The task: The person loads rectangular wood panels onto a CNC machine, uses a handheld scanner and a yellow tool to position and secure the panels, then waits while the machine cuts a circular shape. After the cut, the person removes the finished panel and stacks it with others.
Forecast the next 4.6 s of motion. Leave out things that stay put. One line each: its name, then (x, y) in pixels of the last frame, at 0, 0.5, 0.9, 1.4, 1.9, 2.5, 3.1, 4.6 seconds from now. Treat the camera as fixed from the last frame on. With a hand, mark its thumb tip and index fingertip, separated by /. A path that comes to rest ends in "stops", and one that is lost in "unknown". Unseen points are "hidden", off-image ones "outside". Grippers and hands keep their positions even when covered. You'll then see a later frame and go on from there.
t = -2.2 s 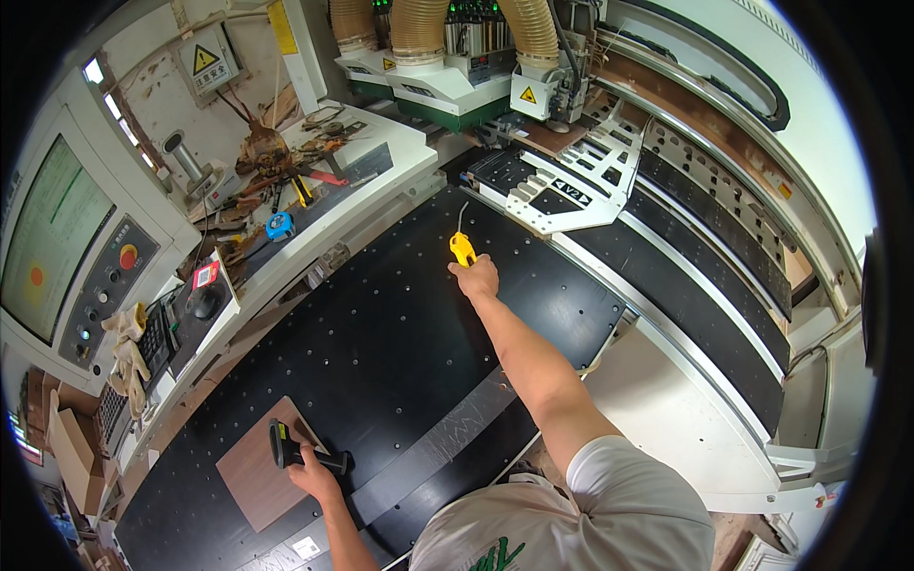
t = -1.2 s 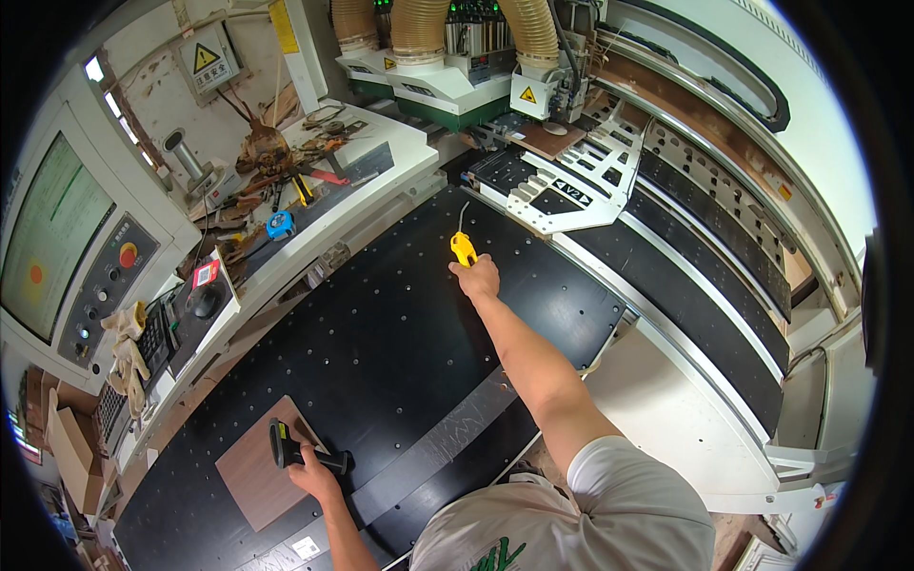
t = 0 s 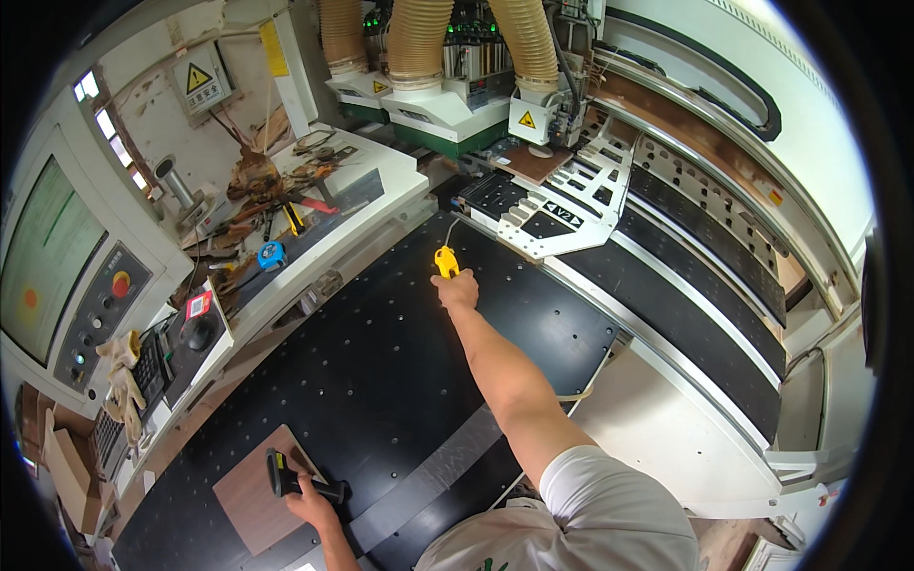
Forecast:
yellow air blow gun: (447, 263) (447, 262) (442, 266) (458, 269) stops
right hand: (433, 279)/(458, 278) (434, 279)/(458, 278) (431, 286)/(452, 281) (447, 282)/(471, 279) stops

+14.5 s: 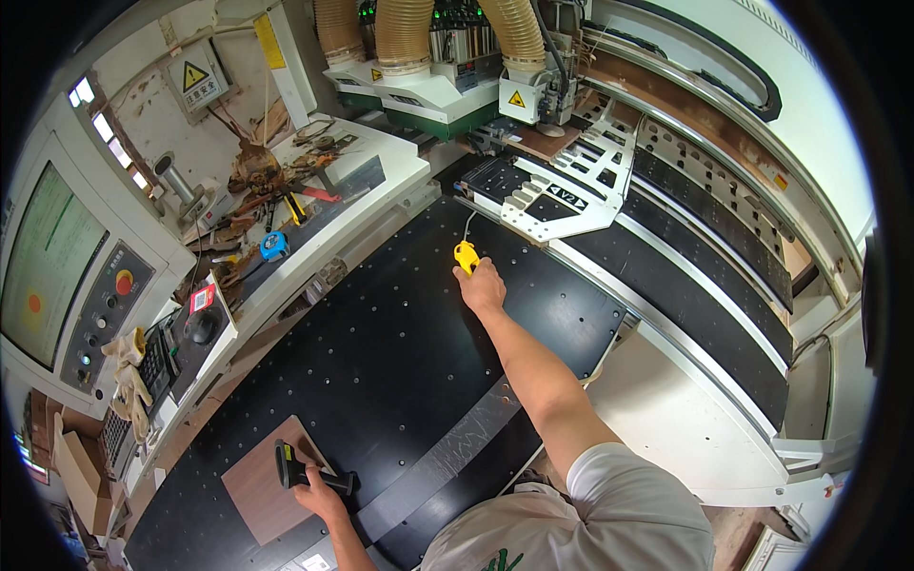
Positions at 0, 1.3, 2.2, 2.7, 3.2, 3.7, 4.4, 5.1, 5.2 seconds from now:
yellow air blow gun: hidden hidden (467, 257) (466, 256) (467, 257) (503, 254) (554, 251) (619, 371) (585, 388)

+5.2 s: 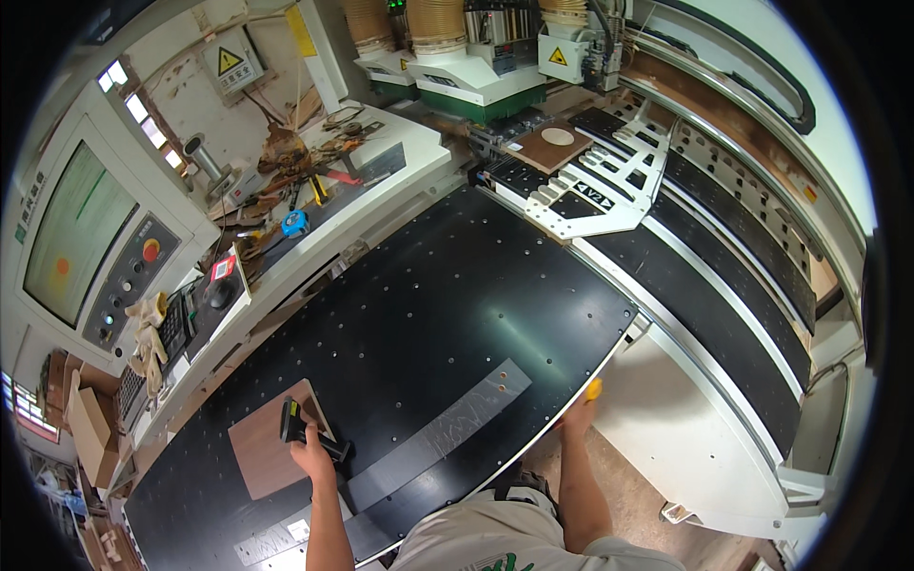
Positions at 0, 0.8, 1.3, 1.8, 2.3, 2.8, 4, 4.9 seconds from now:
black handheld barcode scanner: (306, 431) (315, 434) (372, 358) (399, 344) (337, 485) outside (287, 568) outside
brown wood panel with circular cut: (550, 146) (423, 224) (430, 283) (438, 306) (291, 448) (281, 570) (297, 459) (251, 530)
plain brown wood panel: (274, 441) (274, 441) (274, 441) (274, 441) (274, 441) (274, 459) (450, 215) (466, 197)
left hand: (309, 424)/(311, 427) (322, 429)/(328, 437) (387, 358)/(378, 372) (413, 348)/(405, 346) (344, 485)/(354, 479) outside outside/(301, 568) outside
right hand: (587, 387)/(578, 390) (450, 241)/(452, 221) (490, 288)/(502, 259) (508, 289)/(519, 260) (412, 337)/(394, 306) (346, 461)/(319, 441) (442, 280)/(463, 246) (472, 234)/(479, 222)

